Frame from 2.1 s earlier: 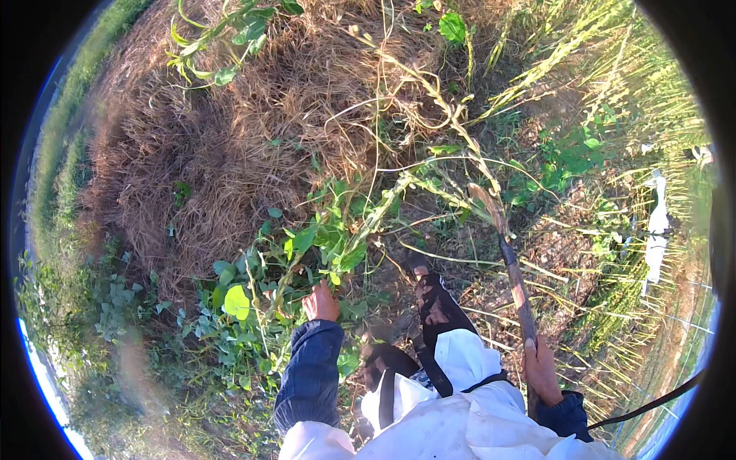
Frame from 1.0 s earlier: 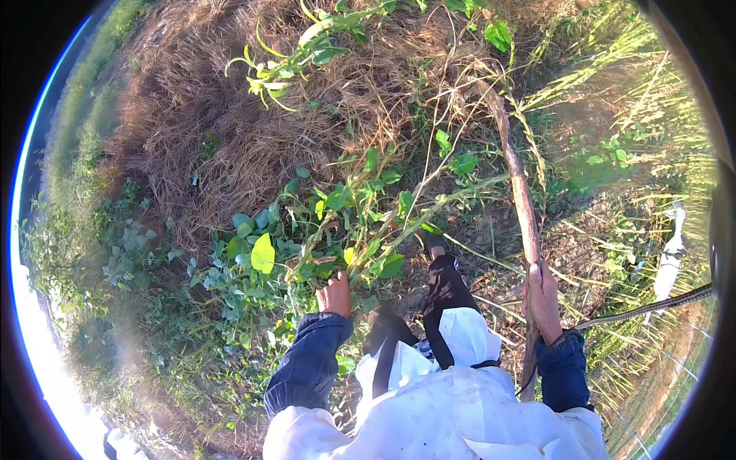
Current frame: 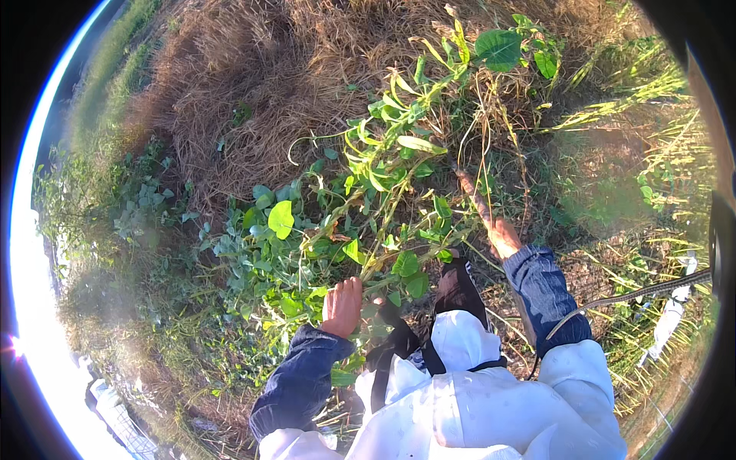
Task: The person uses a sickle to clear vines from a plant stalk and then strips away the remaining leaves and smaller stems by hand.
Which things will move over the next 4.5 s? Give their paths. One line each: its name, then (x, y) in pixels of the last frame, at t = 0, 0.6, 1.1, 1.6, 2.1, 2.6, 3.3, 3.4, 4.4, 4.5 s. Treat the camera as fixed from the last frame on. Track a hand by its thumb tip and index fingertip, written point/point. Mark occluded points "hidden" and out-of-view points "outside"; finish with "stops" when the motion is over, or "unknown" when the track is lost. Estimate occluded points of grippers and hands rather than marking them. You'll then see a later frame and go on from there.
wooden-handled sickle: (481, 209) (520, 221) (491, 208) (459, 184) (505, 256) (471, 235) (506, 267) (495, 268) (463, 346) (460, 328)
bunch of vine-tangled sesame stalks: (385, 219) (378, 198) (379, 206) (375, 219) (370, 217) (368, 229) (351, 252) (343, 251) (315, 301) (288, 302)
left hand: (355, 295)/(353, 283) (314, 249)/(317, 236) (317, 301)/(320, 291) (329, 309)/(333, 300) (314, 301)/(317, 292) (328, 315)/(329, 309) (303, 309)/(306, 301) (299, 308)/(302, 300) (232, 376)/(231, 363) (209, 389)/(206, 377)
right hand: (486, 217)/(485, 230) (524, 262)/(516, 266) (493, 208)/(487, 215) (471, 196)/(475, 206) (515, 300)/(512, 301) (464, 221)/(467, 231) (506, 327)/(496, 336) (495, 321)/(486, 330) (461, 384)/(456, 397) (461, 366)/(457, 378)

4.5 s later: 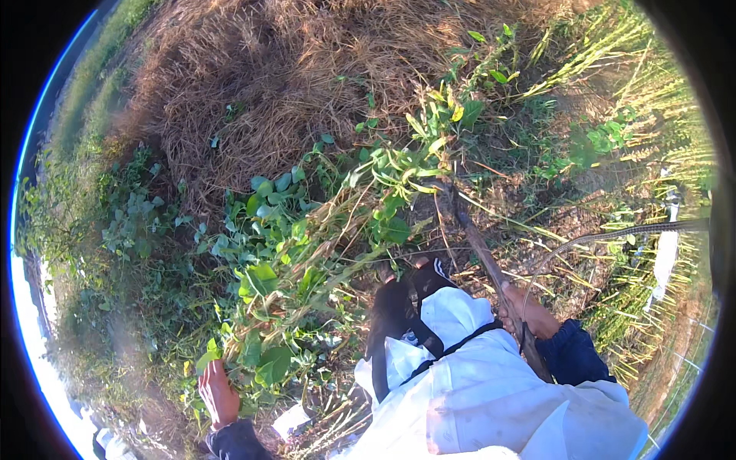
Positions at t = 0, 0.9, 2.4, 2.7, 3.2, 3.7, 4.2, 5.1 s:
wooden-handled sickle: (488, 262) (414, 206) (220, 266) stops
bunch of vine-tangled sesame stalks: (311, 264) (187, 420) (184, 445) (169, 429) (200, 416) (194, 385) hidden hidden
single long sesame stalk: hidden hidden (186, 401) (172, 386) (185, 339) (173, 356) (151, 395) (153, 395)
left hand: (225, 385)/(221, 368) outside outside/(213, 459) (199, 446)/(200, 445) (226, 434)/(227, 433) (214, 399)/(209, 398) (161, 406)/(159, 401) (158, 402)/(155, 396)
right hand: (507, 284)/(504, 302) (434, 228)/(442, 234) (210, 271)/(209, 265) (176, 363)/(188, 365) (177, 336)/(185, 340) (176, 365)/(187, 367) (174, 413)/(173, 410) (159, 417)/(157, 415)

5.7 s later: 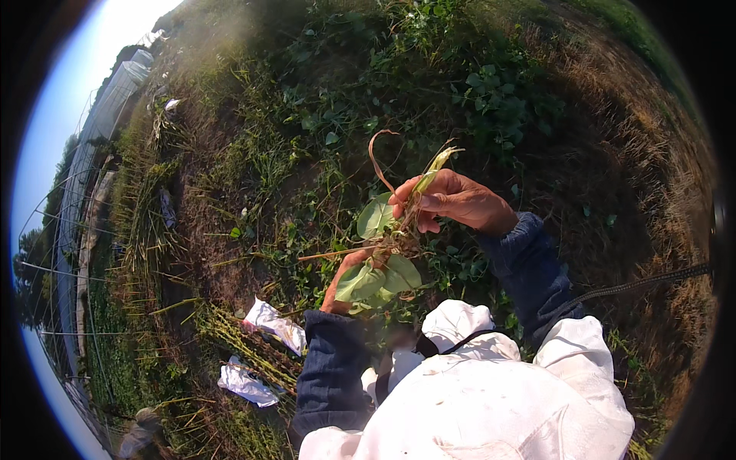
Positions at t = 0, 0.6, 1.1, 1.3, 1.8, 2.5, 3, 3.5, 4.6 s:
single long sesame stalk: (393, 230) (384, 220) (403, 268) (355, 248) (369, 225) (381, 225) (347, 223) (346, 207) (393, 190)
left hand: (360, 251)/(376, 243) (366, 249)/(375, 241) (388, 291)/(383, 272) (346, 268)/(347, 257) (365, 242)/(374, 230) (370, 242)/(369, 234) (338, 238)/(331, 226) (354, 240)/(344, 224) (374, 232)/(379, 225)
right hand: (421, 195)/(395, 192) (402, 199)/(397, 198) (421, 221)/(431, 217) (412, 231)/(417, 235) (369, 195)/(368, 197) (382, 176)/(377, 170) (362, 247)/(356, 238) (358, 251)/(342, 228) (387, 203)/(381, 200)

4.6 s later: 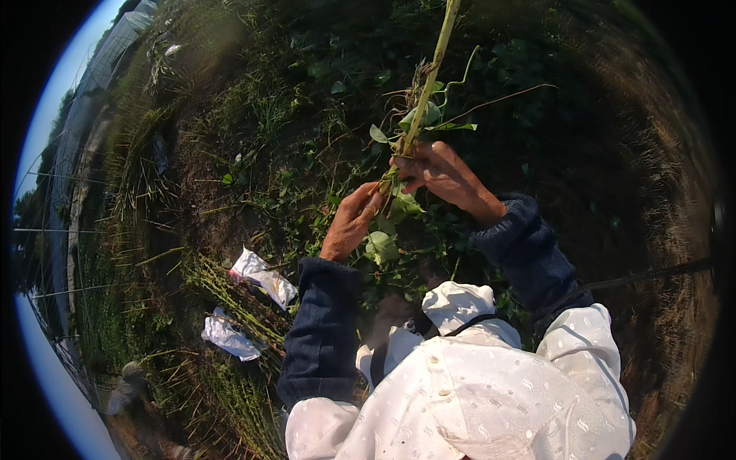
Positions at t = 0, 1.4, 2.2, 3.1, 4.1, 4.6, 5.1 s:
single long sesame stalk: (405, 149) (389, 192) (384, 197) (410, 188) (386, 183) (291, 218) (309, 210)
left hand: (377, 193)/(383, 185) (383, 221)/(387, 222) (373, 223)/(374, 215) (382, 223)/(381, 212) (368, 226)/(369, 217) (311, 233)/(311, 228) (322, 226)/(324, 219)
right hand: (398, 163)/(390, 158) (434, 188)/(440, 178) (439, 170)/(435, 186) (440, 178)/(443, 157) (457, 138)/(458, 142) (558, 112)/(555, 100) (338, 193)/(338, 212)

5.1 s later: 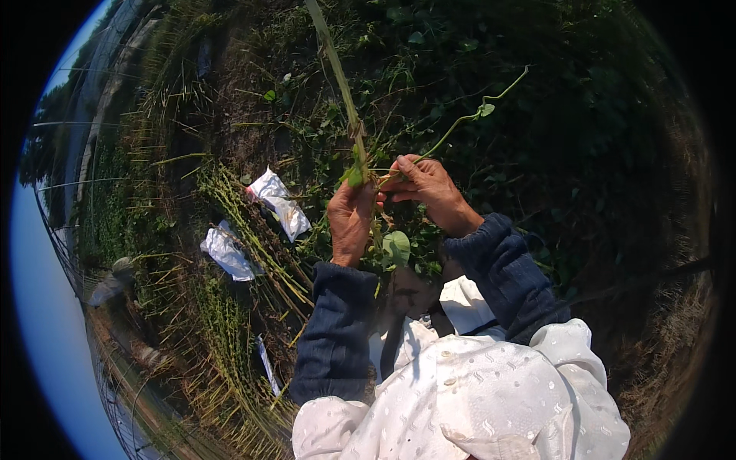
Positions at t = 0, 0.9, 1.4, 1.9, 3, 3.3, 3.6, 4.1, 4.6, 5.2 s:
single long sesame stalk: (361, 161) (333, 182) (343, 173) (333, 171) (388, 176) (400, 168) (452, 161) (454, 152) (447, 168) (433, 163)
left hand: (371, 184)/(374, 176) (357, 195)/(363, 191) (349, 182)/(363, 185) (342, 180)/(354, 182) (335, 189)/(342, 190) (380, 152)/(389, 158) (320, 175)/(328, 171) (419, 204)/(419, 192) (405, 203)/(404, 198) (400, 222)/(402, 221)
right hand: (402, 155)/(393, 174) (406, 172)/(408, 179) (390, 201)/(375, 174) (439, 180)/(446, 164) (388, 202)/(382, 199) (400, 191)/(392, 194) (449, 158)/(438, 169) (440, 170)/(439, 176) (464, 227)/(476, 225) (447, 113)/(450, 57)

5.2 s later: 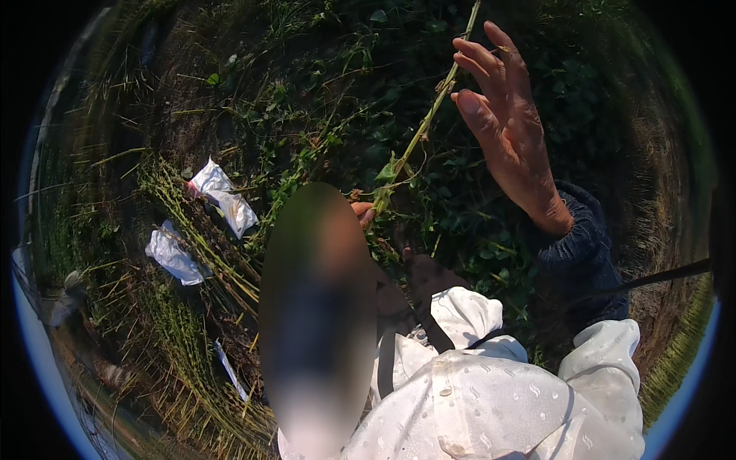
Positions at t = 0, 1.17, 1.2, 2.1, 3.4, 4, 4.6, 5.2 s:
bunch of vine-tangled sesame stalks: hidden hidden hidden hidden (359, 195) (359, 195) (382, 205) (395, 180)
single long sesame stalk: (412, 147) (429, 152) (429, 151) (455, 189) (204, 227) hidden hidden hidden
left hand: (373, 212)/(374, 210) (390, 219)/(389, 212) (390, 223)/(388, 216) (439, 239)/(430, 205) (222, 232)/(219, 220) (331, 176)/(312, 164) (337, 175)/(333, 165) (337, 173)/(333, 162)
right hand: (474, 95)/(477, 30) (418, 152)/(419, 164) (420, 153)/(421, 164) (468, 157)/(463, 171) (372, 214)/(375, 212) (381, 155)/(377, 142) (382, 135)/(374, 124) (405, 99)/(405, 92)

